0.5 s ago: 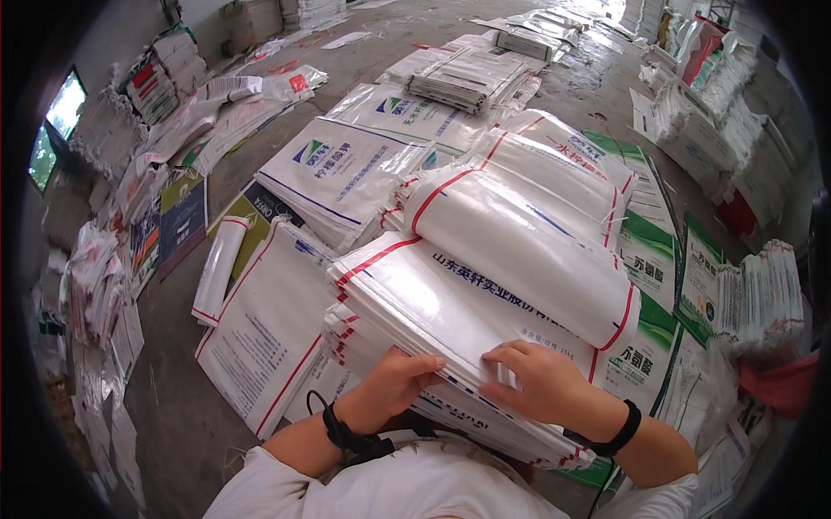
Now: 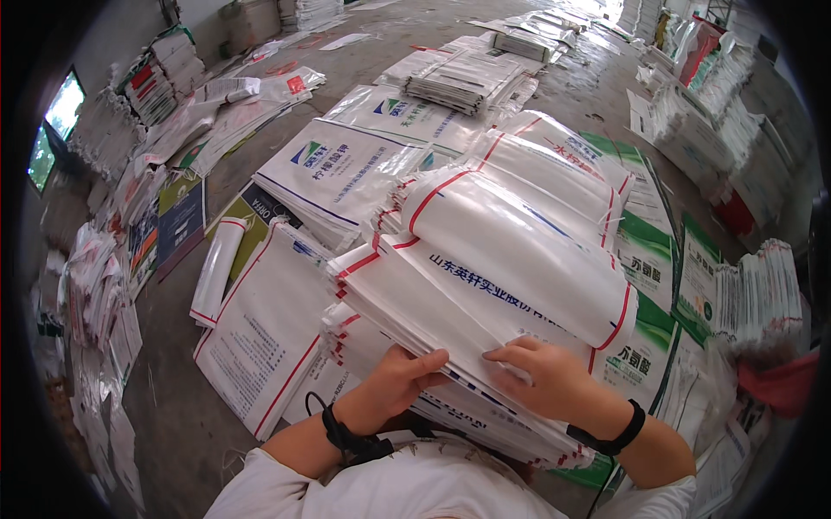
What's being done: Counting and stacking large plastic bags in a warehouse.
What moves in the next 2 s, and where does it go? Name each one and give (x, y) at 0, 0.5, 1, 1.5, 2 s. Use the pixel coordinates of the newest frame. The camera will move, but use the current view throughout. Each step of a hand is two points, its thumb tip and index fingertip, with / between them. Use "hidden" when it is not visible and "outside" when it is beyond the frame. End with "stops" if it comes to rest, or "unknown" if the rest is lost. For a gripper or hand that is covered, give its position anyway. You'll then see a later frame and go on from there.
white bag with red stripes and blue company name: (470, 305) (493, 266) (520, 256) hidden hidden
white bag with red stripes and blue text: hidden (454, 331) (468, 292) (519, 253) (519, 253)
white bag with red lettering: hidden hidden (448, 341) (456, 316) (462, 313)
right hand: (508, 369)/(496, 353) (526, 348)/(517, 335) (519, 354)/(522, 346) (496, 377)/(500, 351) (500, 369)/(502, 346)

